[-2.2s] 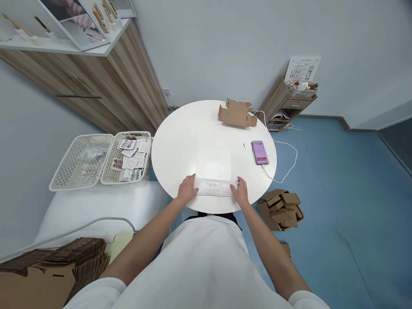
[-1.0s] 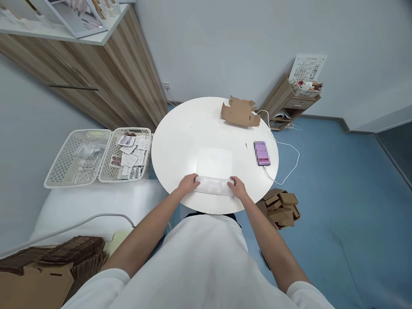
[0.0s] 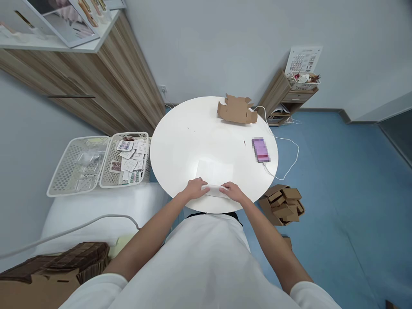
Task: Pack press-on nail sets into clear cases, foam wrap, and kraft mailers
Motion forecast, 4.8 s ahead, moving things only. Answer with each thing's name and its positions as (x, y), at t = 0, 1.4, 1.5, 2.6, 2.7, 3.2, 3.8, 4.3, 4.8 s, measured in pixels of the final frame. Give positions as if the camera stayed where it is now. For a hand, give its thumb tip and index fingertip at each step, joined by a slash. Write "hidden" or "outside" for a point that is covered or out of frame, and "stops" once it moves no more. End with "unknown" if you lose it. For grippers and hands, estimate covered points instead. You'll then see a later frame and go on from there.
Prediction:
white foam-wrapped nail case: (214, 185) (210, 176) (210, 176) (212, 176) (213, 176) (214, 176) (212, 192) (212, 185) (212, 184)
left hand: (208, 189)/(208, 186) (215, 199)/(217, 185) (215, 201)/(219, 189) (213, 193)/(216, 188) (214, 198)/(217, 190) (212, 192)/(216, 181) (214, 205)/(215, 196) (207, 188)/(206, 182) (205, 186)/(202, 185)
right hand: (220, 190)/(220, 190) (219, 183)/(217, 179) (219, 184)/(217, 180) (215, 188)/(213, 182) (215, 185)/(214, 182) (215, 190)/(216, 178) (217, 210)/(212, 199) (218, 183)/(218, 180) (221, 190)/(222, 184)

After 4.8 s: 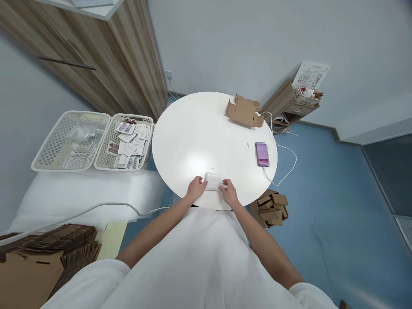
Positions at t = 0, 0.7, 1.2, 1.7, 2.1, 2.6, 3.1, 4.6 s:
white foam-wrapped nail case: (213, 181) (211, 181) (212, 182) (197, 170) (171, 150) (164, 141) stops
left hand: (206, 182)/(202, 180) (205, 185)/(199, 184) (206, 187)/(204, 181) (192, 176)/(188, 170) (169, 159)/(163, 149) (165, 155)/(158, 142) (166, 156)/(157, 142) (150, 227)/(148, 221)
right hand: (221, 188)/(222, 182) (223, 191)/(223, 183) (220, 193)/(216, 183) (203, 179)/(202, 171) (175, 158)/(175, 151) (167, 149)/(168, 142) (167, 151)/(170, 143) (169, 201)/(167, 197)

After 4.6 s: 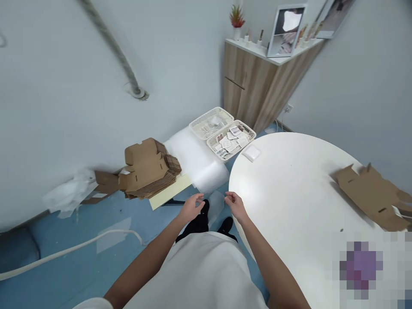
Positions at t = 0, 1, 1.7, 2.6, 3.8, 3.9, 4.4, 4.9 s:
kraft cardboard mailer box: (144, 167) (149, 169) (148, 165) (151, 173) (244, 208) (256, 213) (270, 221) (276, 214)
left hand: (205, 201)/(206, 196) (151, 184)/(153, 184) (141, 181)/(146, 182) (139, 200)/(146, 201) (211, 195)/(212, 194) (221, 199)/(222, 198) (247, 203)/(246, 202) (253, 207)/(255, 190)
right hand: (226, 198)/(225, 194) (165, 170)/(165, 163) (157, 190)/(157, 183) (155, 166)/(159, 163) (277, 222)/(271, 217) (286, 234)/(283, 225) (294, 259)/(304, 249) (290, 253)/(306, 253)

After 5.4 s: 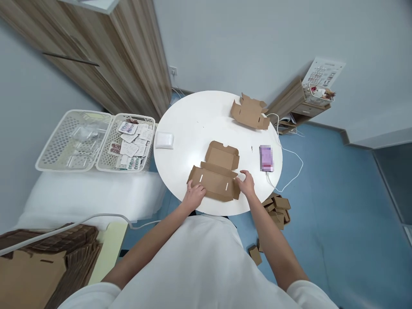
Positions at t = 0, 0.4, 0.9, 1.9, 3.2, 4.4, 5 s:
left hand: (202, 194)/(208, 193) (204, 193)/(211, 193) (210, 190)/(214, 168) (195, 189)/(187, 174) (208, 195)/(202, 169) (212, 195)/(204, 170) (206, 191)/(200, 173)
right hand: (238, 178)/(241, 172) (233, 168)/(233, 161) (235, 169)/(229, 165) (224, 192)/(222, 171) (220, 196)/(218, 173) (229, 184)/(231, 182) (228, 190)/(232, 186)

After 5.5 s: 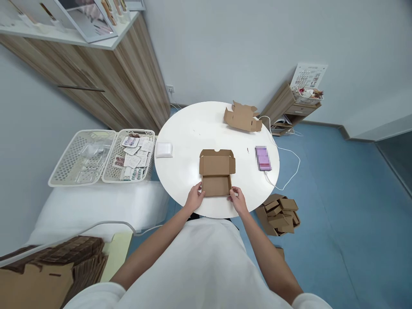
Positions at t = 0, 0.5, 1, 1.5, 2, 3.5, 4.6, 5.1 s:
white foam-wrapped nail case: (164, 150) (164, 150) (164, 150) (164, 150) (162, 148) (232, 177) (231, 174) (231, 174)
kraft cardboard mailer box: (216, 174) (223, 170) (222, 170) (226, 168) (225, 167) (225, 167) (225, 167) (222, 163)
left hand: (203, 192)/(202, 183) (213, 186)/(208, 178) (211, 189)/(204, 183) (178, 175)/(172, 173) (166, 155)/(155, 153) (222, 185)/(219, 180) (209, 168)/(205, 165) (209, 162)/(208, 157)
right hand: (232, 191)/(231, 188) (239, 185)/(238, 184) (239, 186)/(238, 183) (217, 179)/(218, 174) (171, 150)/(175, 149) (232, 184)/(231, 180) (244, 169)/(244, 166) (236, 158)/(234, 153)

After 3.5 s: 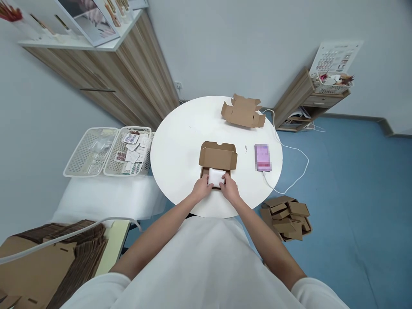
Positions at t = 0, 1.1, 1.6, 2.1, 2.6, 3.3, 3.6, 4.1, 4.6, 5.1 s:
kraft cardboard mailer box: (217, 167) (217, 167) (214, 161) (213, 174) (212, 181) (210, 182) (210, 180) (212, 178) (208, 184) (207, 183)
left hand: (212, 184)/(210, 179) (199, 167)/(196, 163) (199, 160)/(200, 155) (198, 178)/(202, 168) (199, 180)/(199, 182) (197, 182)/(196, 185) (196, 178)/(196, 183) (197, 177)/(197, 182) (194, 184)/(193, 180) (194, 187)/(196, 181)
right hand: (222, 184)/(222, 180) (237, 169)/(238, 165) (228, 157)/(228, 151) (231, 178)/(226, 169) (230, 182)/(226, 175) (226, 196)/(224, 179) (227, 191)/(222, 181) (226, 190)/(224, 179) (218, 202)/(220, 186) (221, 188)/(221, 179)

